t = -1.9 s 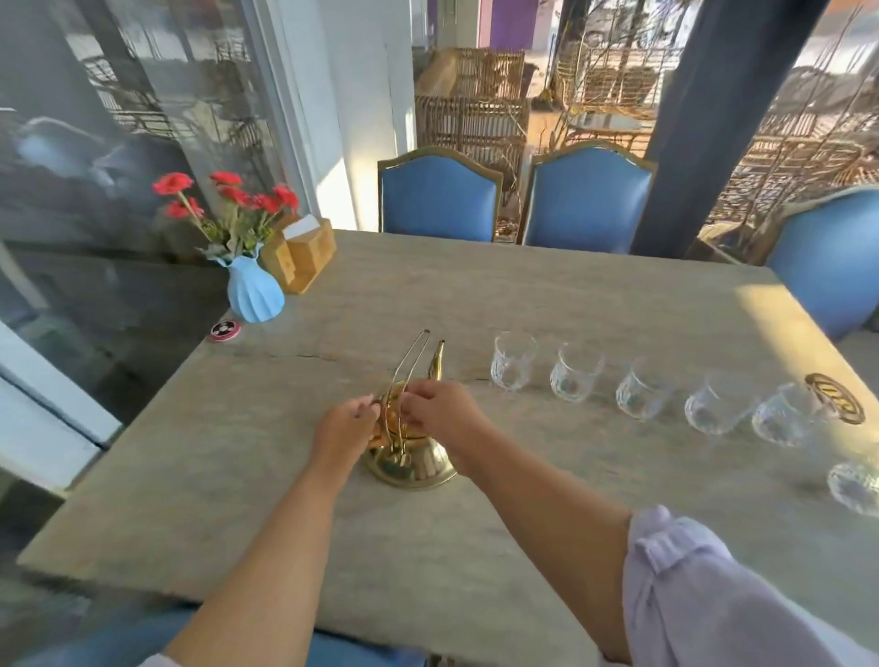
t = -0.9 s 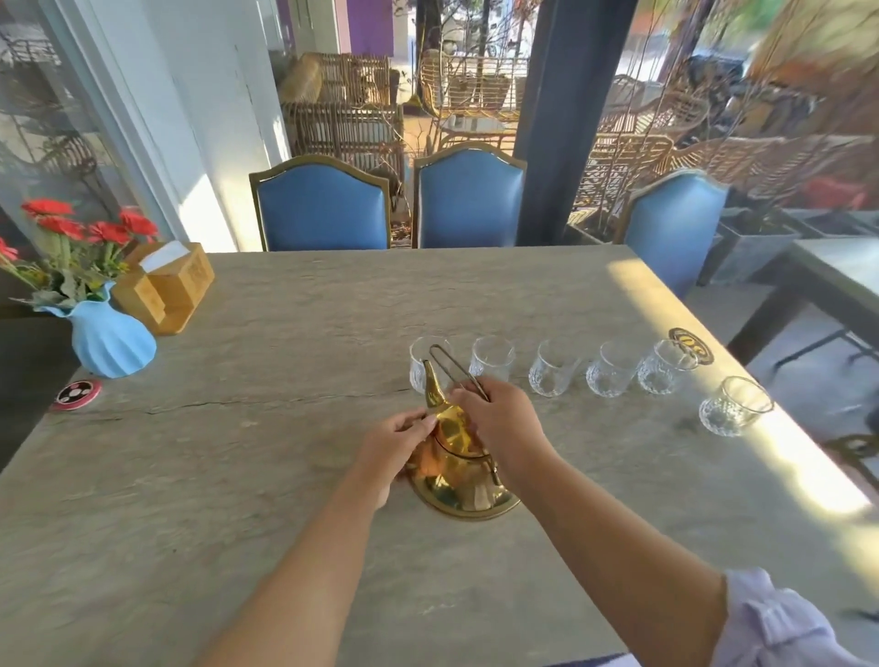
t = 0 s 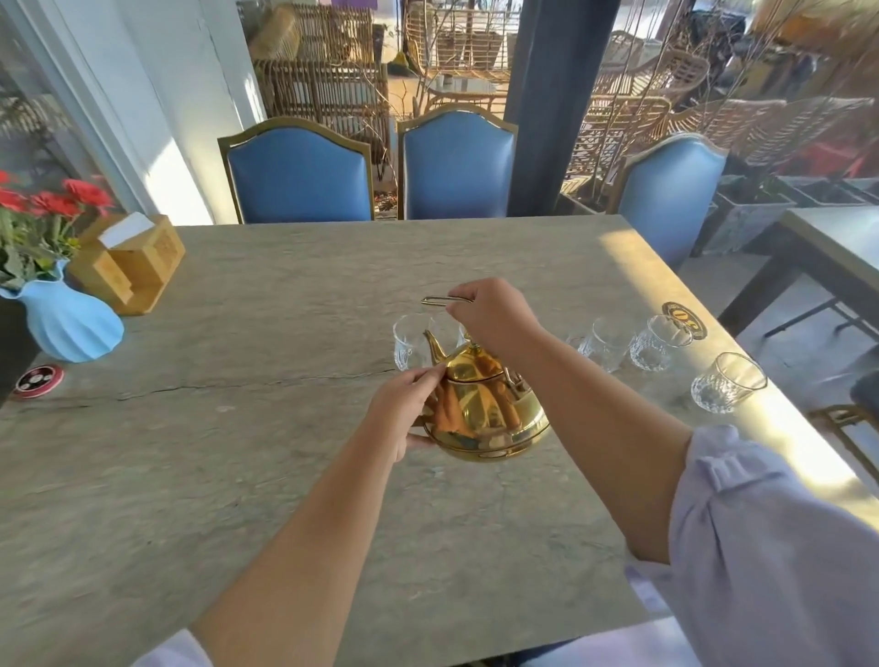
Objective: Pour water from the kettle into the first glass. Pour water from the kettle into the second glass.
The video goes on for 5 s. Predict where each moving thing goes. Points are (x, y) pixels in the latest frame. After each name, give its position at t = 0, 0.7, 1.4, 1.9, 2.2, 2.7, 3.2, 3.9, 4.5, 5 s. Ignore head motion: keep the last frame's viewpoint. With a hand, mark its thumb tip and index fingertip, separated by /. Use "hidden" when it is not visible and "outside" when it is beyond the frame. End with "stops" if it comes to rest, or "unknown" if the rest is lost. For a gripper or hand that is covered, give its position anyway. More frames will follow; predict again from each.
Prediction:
golden kettle: (481, 406) (480, 403) (481, 402) (480, 400) (481, 400) (482, 397) (479, 399) (493, 413) (551, 403) (554, 397)
left hand: (444, 364)/(448, 380) (442, 363)/(446, 385) (445, 361)/(446, 380) (444, 359)/(445, 381) (445, 358)/(447, 378) (443, 358)/(447, 378) (443, 358)/(445, 378) (463, 362)/(455, 360) (512, 359)/(515, 348) (509, 365)/(522, 347)
right hand: (454, 300)/(450, 286) (451, 299)/(442, 298) (454, 298)/(444, 304) (454, 297)/(444, 302) (455, 296)/(445, 300) (455, 295)/(450, 303) (452, 295)/(446, 300) (492, 309)/(493, 299) (540, 300)/(529, 293) (536, 297)/(528, 303)

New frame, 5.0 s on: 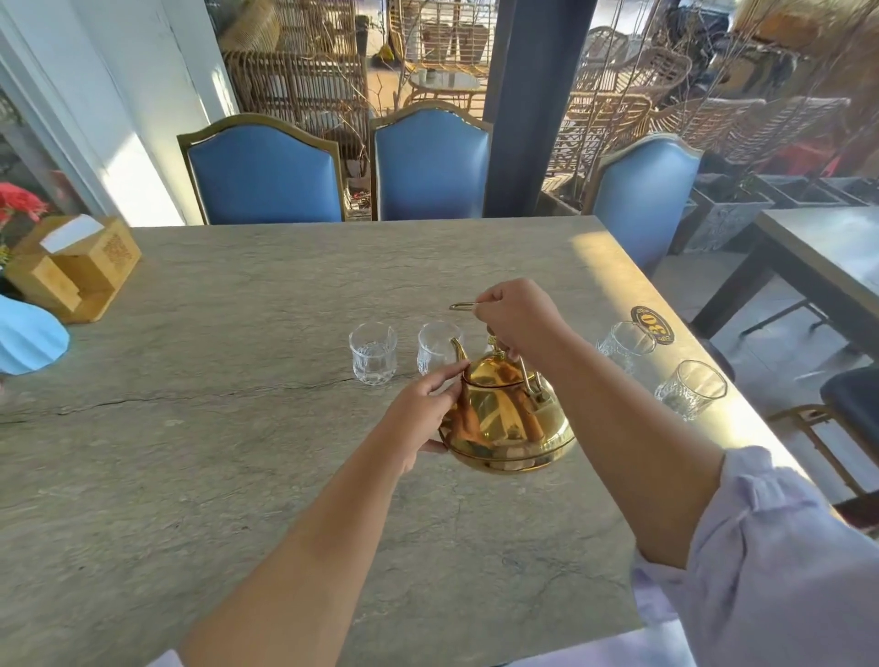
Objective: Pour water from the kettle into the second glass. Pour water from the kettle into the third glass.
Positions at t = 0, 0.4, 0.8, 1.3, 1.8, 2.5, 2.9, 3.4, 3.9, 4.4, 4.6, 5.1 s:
golden kettle: (504, 414) (501, 415) (503, 413) (502, 415) (503, 413) (504, 412) (506, 413) (503, 427) (565, 434) (588, 426) (586, 420) (595, 422)
left hand: (460, 380)/(474, 360) (458, 383)/(470, 367) (458, 382)/(473, 364) (459, 383)/(474, 365) (458, 384)/(473, 363) (459, 382)/(471, 363) (462, 381)/(473, 365) (465, 393)/(478, 372) (524, 398)/(536, 371) (544, 391)/(557, 370) (546, 385)/(557, 368) (553, 388)/(560, 373)
right hand: (486, 310)/(480, 316) (481, 308)/(470, 317) (479, 302)/(471, 312) (478, 304)/(473, 317) (478, 303)/(475, 316) (482, 302)/(477, 316) (484, 304)/(482, 321) (496, 320)/(491, 313) (570, 322)/(566, 313) (577, 312)/(574, 316) (570, 304)/(568, 316) (572, 312)/(570, 321)

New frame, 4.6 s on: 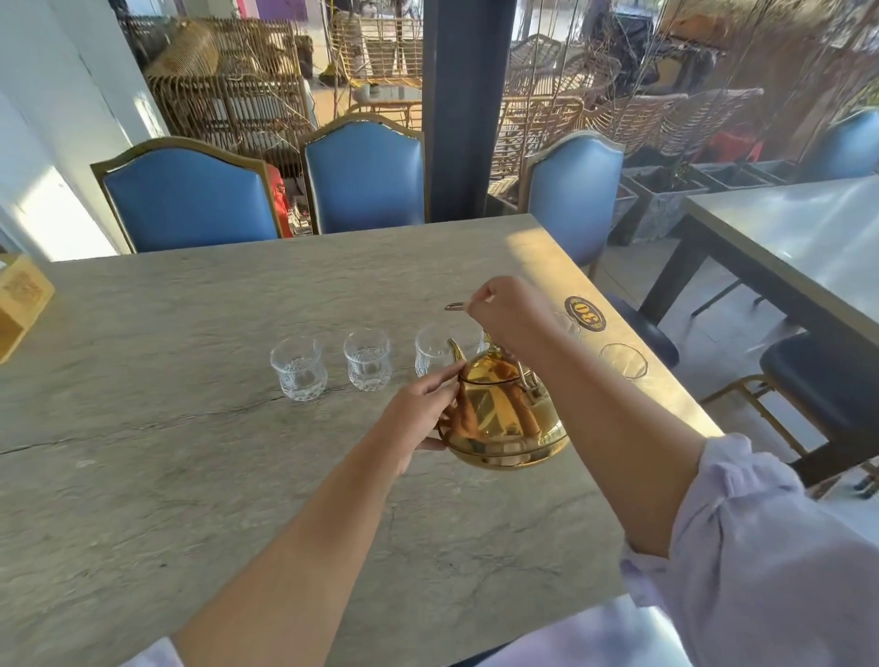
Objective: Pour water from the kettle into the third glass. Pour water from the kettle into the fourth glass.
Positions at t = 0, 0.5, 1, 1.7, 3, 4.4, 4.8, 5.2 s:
golden kettle: (500, 411) (509, 412) (508, 405) (509, 401) (505, 406) (573, 406) stops
left hand: (459, 381)/(470, 363) (467, 383)/(475, 367) (466, 376)/(473, 360) (466, 376)/(473, 356) (463, 379)/(470, 360) (528, 379)/(544, 354) (533, 372)/(544, 350) (534, 372)/(543, 350)
right hand: (472, 299)/(475, 310) (477, 306)/(479, 315) (470, 298)/(474, 308) (467, 294)/(477, 305) (472, 298)/(476, 309) (554, 300)/(553, 308) (548, 293)/(551, 304) (539, 293)/(544, 300)

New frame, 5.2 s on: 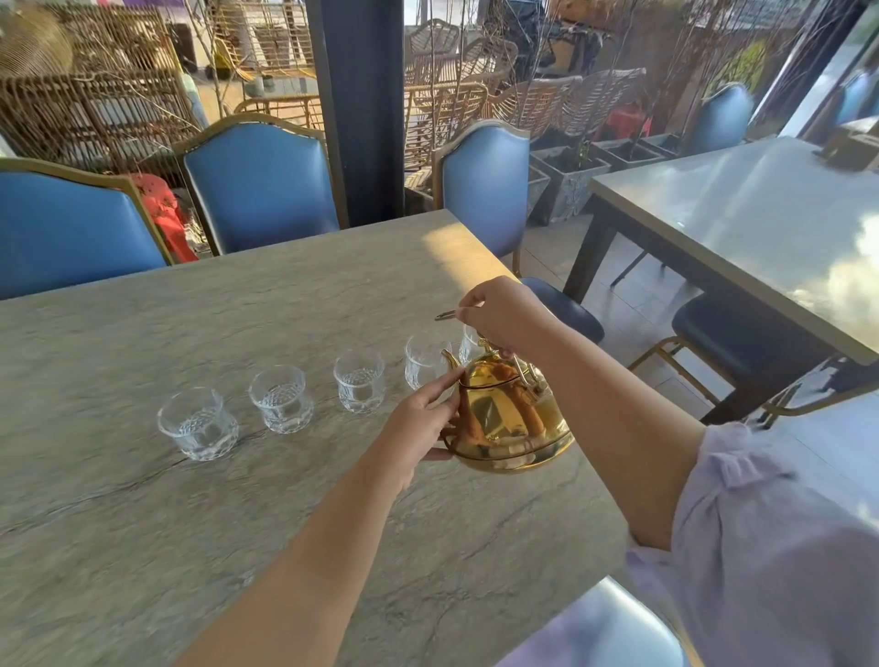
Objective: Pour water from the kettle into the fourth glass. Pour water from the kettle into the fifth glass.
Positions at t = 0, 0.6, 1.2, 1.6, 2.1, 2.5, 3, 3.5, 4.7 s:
golden kettle: (504, 415) (502, 412) (501, 414) (501, 413) (501, 414) (501, 414) (500, 433) (536, 415) (545, 394)
left hand: (460, 392)/(467, 366) (458, 390)/(466, 364) (458, 393)/(466, 367) (459, 390)/(466, 367) (458, 392)/(466, 366) (455, 393)/(464, 367) (458, 402)/(471, 377) (492, 370)/(510, 354) (497, 364)/(512, 342)
right hand: (454, 307)/(462, 312) (449, 304)/(456, 312) (449, 306)/(457, 313) (445, 306)/(457, 313) (448, 306)/(458, 310) (453, 301)/(457, 311) (477, 324)/(472, 319) (526, 301)/(522, 300) (524, 286)/(523, 293)

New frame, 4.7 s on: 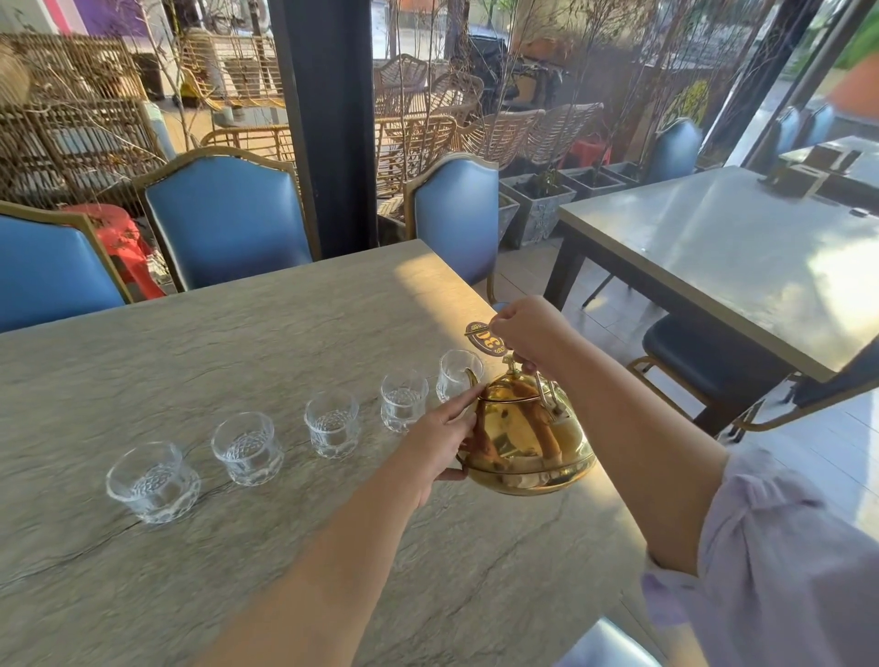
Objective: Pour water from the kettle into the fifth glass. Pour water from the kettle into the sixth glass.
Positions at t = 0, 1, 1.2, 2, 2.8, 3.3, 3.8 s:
golden kettle: (525, 435) (524, 434) (526, 433) (530, 430) (541, 476) (606, 477) (606, 468)
left hand: (476, 406)/(490, 382) (477, 407)/(490, 381) (477, 409)/(491, 382) (484, 404)/(495, 381) (500, 439)/(514, 415) (565, 440)/(575, 416) (562, 438)/(578, 418)
right hand: (499, 324)/(498, 329) (496, 322)/(495, 329) (494, 323)/(495, 329) (496, 324)/(500, 327) (541, 355)/(530, 351) (594, 349)/(586, 352) unknown

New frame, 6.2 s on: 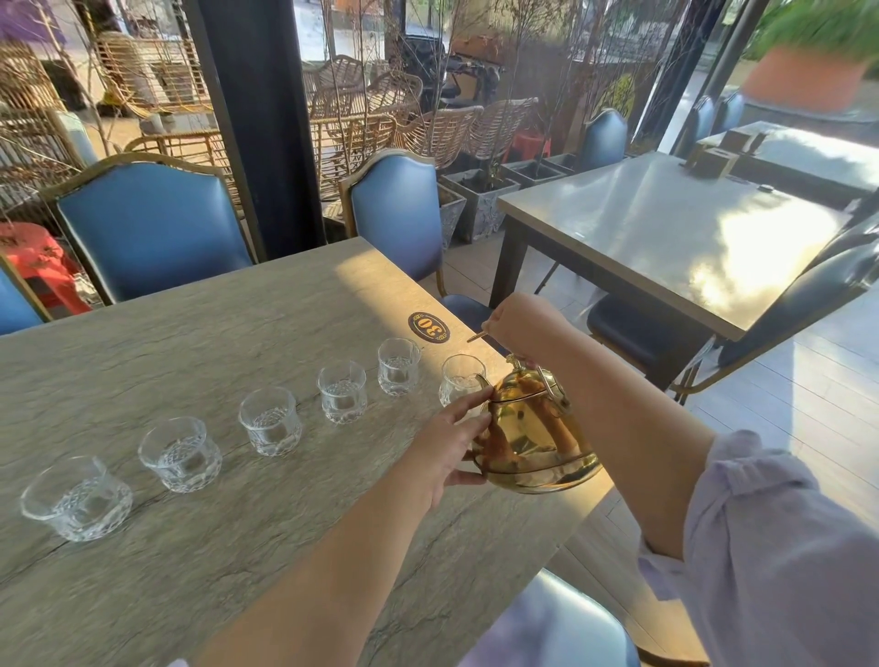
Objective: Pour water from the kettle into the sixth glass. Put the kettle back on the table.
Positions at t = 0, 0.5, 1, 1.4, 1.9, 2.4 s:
golden kettle: (533, 433) (534, 434) (531, 441) (516, 468) (413, 520) (168, 640)
left hand: (490, 411)/(498, 390) (491, 413)/(499, 392) (491, 419)/(502, 396) (483, 432)/(497, 416) (374, 481)/(360, 453) (132, 596)/(140, 560)

